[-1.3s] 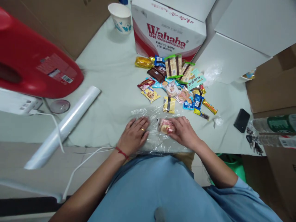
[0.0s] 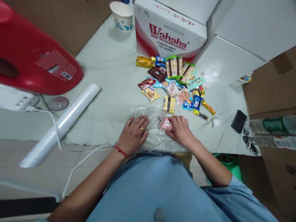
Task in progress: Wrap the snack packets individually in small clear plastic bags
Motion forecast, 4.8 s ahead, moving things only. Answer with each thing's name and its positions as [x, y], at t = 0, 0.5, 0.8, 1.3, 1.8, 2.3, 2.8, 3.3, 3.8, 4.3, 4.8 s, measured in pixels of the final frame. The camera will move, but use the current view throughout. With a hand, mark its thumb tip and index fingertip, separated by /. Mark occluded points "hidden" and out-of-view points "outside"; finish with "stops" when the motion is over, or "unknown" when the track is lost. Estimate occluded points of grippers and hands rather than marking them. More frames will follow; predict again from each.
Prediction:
pink snack packet: [166, 124] [173, 123] [156, 127] [155, 127] [160, 126] [160, 126] [160, 126] [161, 126] [160, 124] [157, 125] [158, 126]
clear plastic wrap sheet: [155, 133] [155, 130] [156, 135] [156, 136] [156, 129] [157, 127] [149, 123] [154, 121] [158, 120] [150, 128] [156, 130]
left hand: [147, 131]/[151, 120] [147, 133]/[148, 118] [148, 133]/[148, 118] [147, 133]/[149, 117] [130, 145]/[144, 135] [133, 142]/[139, 142] [123, 124]/[122, 124] [153, 129]/[160, 124] [152, 129]/[158, 124] [130, 128]/[136, 128] [147, 121]/[151, 119]
right hand: [167, 131]/[167, 120] [175, 127]/[172, 119] [160, 130]/[156, 120] [153, 133]/[151, 121] [176, 152]/[173, 138] [184, 141]/[180, 141] [174, 120]/[177, 123] [175, 122]/[177, 125] [159, 109]/[157, 105] [160, 136]/[155, 134] [162, 132]/[155, 127]

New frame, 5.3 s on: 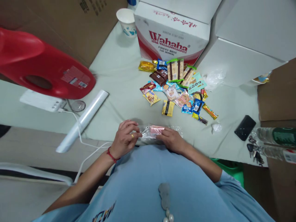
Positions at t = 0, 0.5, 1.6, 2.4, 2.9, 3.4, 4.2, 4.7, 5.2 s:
pink snack packet: [156, 130] [155, 129] [156, 130] [156, 130] [155, 130] [158, 130] [164, 133] [162, 131] [158, 130]
clear plastic wrap sheet: [152, 133] [151, 131] [154, 127] [148, 133] [148, 135] [162, 133] [168, 137] [166, 138] [158, 130]
left hand: [138, 134]/[143, 137] [149, 138]/[150, 132] [153, 126]/[152, 123] [134, 140]/[137, 143] [141, 134]/[137, 132] [154, 137]/[164, 137] [156, 140]/[168, 134] [160, 140]/[169, 135] [149, 131]/[155, 128]
right hand: [161, 138]/[155, 137] [158, 133]/[157, 133] [157, 137]/[155, 135] [155, 140]/[151, 140] [155, 141]/[151, 142] [157, 143]/[152, 141] [173, 140]/[176, 133] [171, 138]/[174, 139] [163, 131]/[161, 127]

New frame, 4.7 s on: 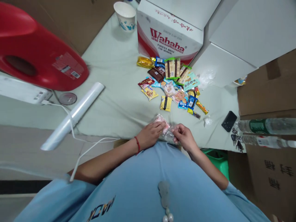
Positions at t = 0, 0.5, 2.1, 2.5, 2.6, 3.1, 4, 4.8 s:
pink snack packet: [162, 124] [158, 123] hidden [216, 90] stops
clear plastic wrap sheet: [167, 129] [158, 123] hidden [216, 90] stops
clear plastic wrap sheet: [208, 121] [208, 121] [208, 121] [208, 121] [205, 123] [167, 117] [167, 119] [172, 116]
left hand: [159, 134]/[168, 128] [150, 125]/[155, 121] [146, 127]/[149, 126] [148, 125]/[151, 124] [153, 122]/[156, 122] [168, 115]/[162, 116] [162, 112]/[157, 112] [158, 114]/[155, 113]
right hand: [171, 129]/[174, 131] [163, 124]/[160, 121] unknown

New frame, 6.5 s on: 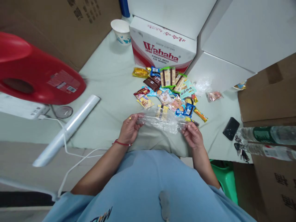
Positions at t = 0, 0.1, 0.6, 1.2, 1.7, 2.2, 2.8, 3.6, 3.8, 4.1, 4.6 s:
clear plastic wrap sheet: [163, 123] [163, 123] [166, 121] [150, 129] [148, 128] [154, 132] [155, 130] [155, 131] [155, 131] [152, 128] [155, 128]
left hand: [138, 114]/[141, 117] [137, 115]/[140, 117] [149, 130]/[153, 126] [135, 140]/[139, 135] [138, 126]/[138, 128] [138, 139]/[134, 118] [135, 119]/[136, 123] [134, 120]/[134, 120] [136, 120]/[137, 121] [134, 121]/[136, 126] [137, 127]/[140, 117]
right hand: [187, 126]/[187, 128] [189, 126]/[189, 128] [190, 119]/[183, 126] [153, 133]/[154, 133] [155, 131]/[156, 132] [170, 139]/[169, 124] [173, 127]/[173, 130] [177, 124]/[179, 126] [170, 121]/[169, 112] [154, 108]/[152, 110] [153, 98]/[155, 103]

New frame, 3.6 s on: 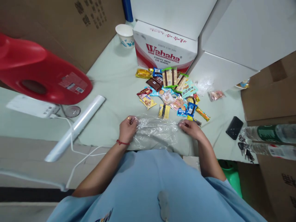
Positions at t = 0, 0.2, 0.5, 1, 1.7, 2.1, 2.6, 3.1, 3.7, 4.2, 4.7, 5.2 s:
clear plastic wrap sheet: [157, 129] [158, 129] [155, 127] [157, 127] [157, 126] [158, 126] [158, 129] [157, 127] [156, 126] [155, 126] [153, 125] [153, 128]
yellow snack packet with dark stripe: [164, 111] [164, 111] [164, 111] [164, 111] [172, 112] [170, 97] [147, 99] [160, 101] [150, 121] stops
left hand: [137, 119]/[137, 119] [139, 119]/[140, 120] [137, 119]/[139, 124] [140, 125]/[143, 116] [143, 130]/[144, 119] [141, 132]/[143, 121] [142, 132]/[143, 122] [140, 127]/[140, 116] [140, 127]/[138, 116] [140, 127]/[139, 116] [139, 127]/[138, 116] [123, 142]/[136, 130]
right hand: [179, 123]/[181, 125] [172, 119]/[171, 111] [156, 107]/[155, 109] [156, 97]/[157, 102] [177, 117]/[171, 109] [168, 103]/[173, 99] [150, 105]/[152, 97] [163, 107]/[164, 99] [151, 126]/[151, 115] [149, 126]/[152, 115] [151, 128]/[149, 116] [167, 147]/[160, 143]

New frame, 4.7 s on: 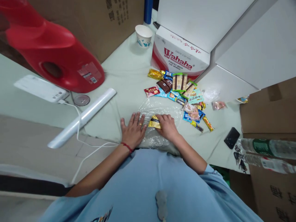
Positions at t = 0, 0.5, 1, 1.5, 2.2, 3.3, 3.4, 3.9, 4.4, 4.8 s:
clear plastic wrap sheet: [158, 125] [159, 127] [162, 128] [161, 126] [158, 122] stops
left hand: [146, 125]/[146, 114] [129, 137]/[142, 127] [141, 134]/[158, 136] [140, 127]/[141, 127] [139, 120]/[141, 119] [138, 116]/[139, 113] [141, 115]/[140, 114] [140, 111]/[140, 114] stops
right hand: [156, 127]/[156, 115] [171, 148]/[165, 144] [173, 144]/[168, 145] [177, 141]/[174, 142] [177, 122]/[176, 123] [167, 99]/[166, 98] [167, 105]/[166, 106] [162, 116]/[166, 118] [163, 122]/[165, 122] [165, 123]/[166, 122]

